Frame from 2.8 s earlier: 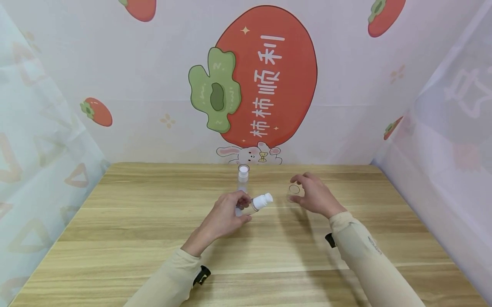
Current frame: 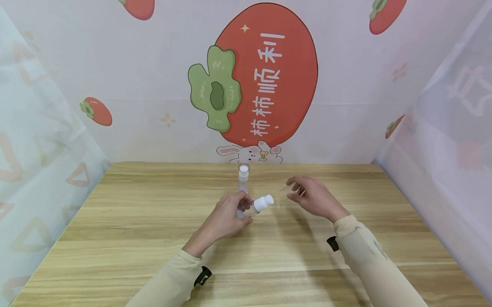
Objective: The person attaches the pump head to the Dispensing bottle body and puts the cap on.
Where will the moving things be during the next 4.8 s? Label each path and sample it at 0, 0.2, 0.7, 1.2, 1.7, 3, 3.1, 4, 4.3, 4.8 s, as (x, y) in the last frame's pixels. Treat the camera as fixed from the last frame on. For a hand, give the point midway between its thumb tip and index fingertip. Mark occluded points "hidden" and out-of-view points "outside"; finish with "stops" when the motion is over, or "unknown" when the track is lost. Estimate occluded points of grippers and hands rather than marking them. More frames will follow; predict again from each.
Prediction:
clear plastic cap: (288, 192) (285, 193) (282, 195) (282, 196) (278, 197) (270, 202) stops
right hand: (284, 192) (283, 193) (280, 196) (281, 196) (278, 197) (272, 201) (272, 201) (269, 203) stops

